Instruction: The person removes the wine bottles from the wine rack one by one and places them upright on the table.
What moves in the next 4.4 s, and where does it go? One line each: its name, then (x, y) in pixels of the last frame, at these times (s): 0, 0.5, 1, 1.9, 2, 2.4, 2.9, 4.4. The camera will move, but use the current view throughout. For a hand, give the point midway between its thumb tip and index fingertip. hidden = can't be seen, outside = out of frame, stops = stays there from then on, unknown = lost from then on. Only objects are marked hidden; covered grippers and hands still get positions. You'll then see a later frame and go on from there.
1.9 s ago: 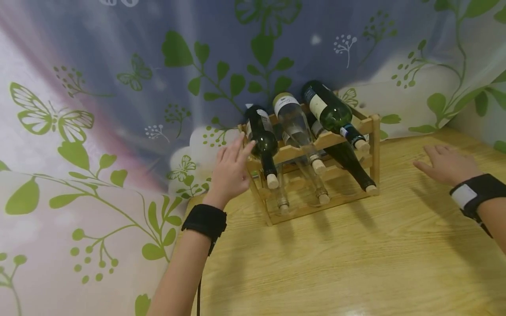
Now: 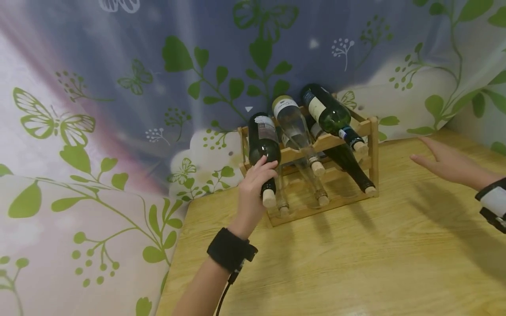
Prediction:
dark wine bottle with brown label: (264, 149) (266, 187) (313, 272) (367, 224) (387, 198) (456, 135) (437, 144) (429, 146)
left hand: (275, 176) (286, 234) (271, 302) (316, 226) (312, 221) (307, 241) (305, 253) (304, 173)
right hand: (405, 146) (392, 142) (337, 251) (366, 229) (381, 207) (446, 138) (432, 141) (430, 153)

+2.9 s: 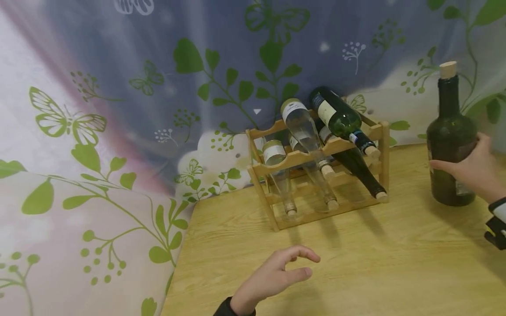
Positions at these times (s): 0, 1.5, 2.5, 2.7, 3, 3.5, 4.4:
dark wine bottle with brown label: (451, 149) (443, 151) stops
clear tapered glass bottle: (304, 132) (304, 132) (302, 130) (302, 130) (305, 135) (317, 155) (382, 279)
left hand: (314, 258) (314, 176) (319, 159) (320, 158) (327, 164) (349, 193) (336, 309)
right hand: (446, 146) (443, 159) (445, 169) (444, 171) (440, 172) (423, 177) (374, 260)

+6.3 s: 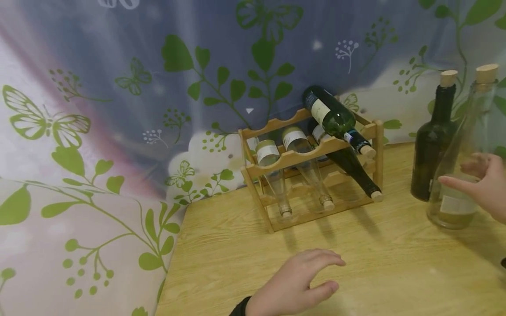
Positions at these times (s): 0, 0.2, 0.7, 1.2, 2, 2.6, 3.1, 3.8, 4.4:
green wine bottle with cream label: (334, 115) (334, 115) (334, 115) (334, 115) (335, 116) (336, 118) (345, 124) (363, 161) (397, 222)
left hand: (338, 267) (337, 265) (334, 221) (338, 161) (353, 141) (364, 145) (368, 143) (381, 229) (365, 245)
right hand: (449, 164) (450, 164) (447, 166) (447, 165) (448, 167) (448, 167) (447, 166) (448, 164) (416, 206)

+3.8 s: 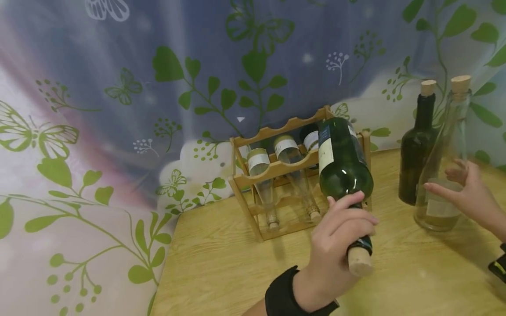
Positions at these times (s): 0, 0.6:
green wine bottle with cream label: (345, 171) (378, 230)
left hand: (367, 236) (353, 252)
right hand: (433, 169) (402, 212)

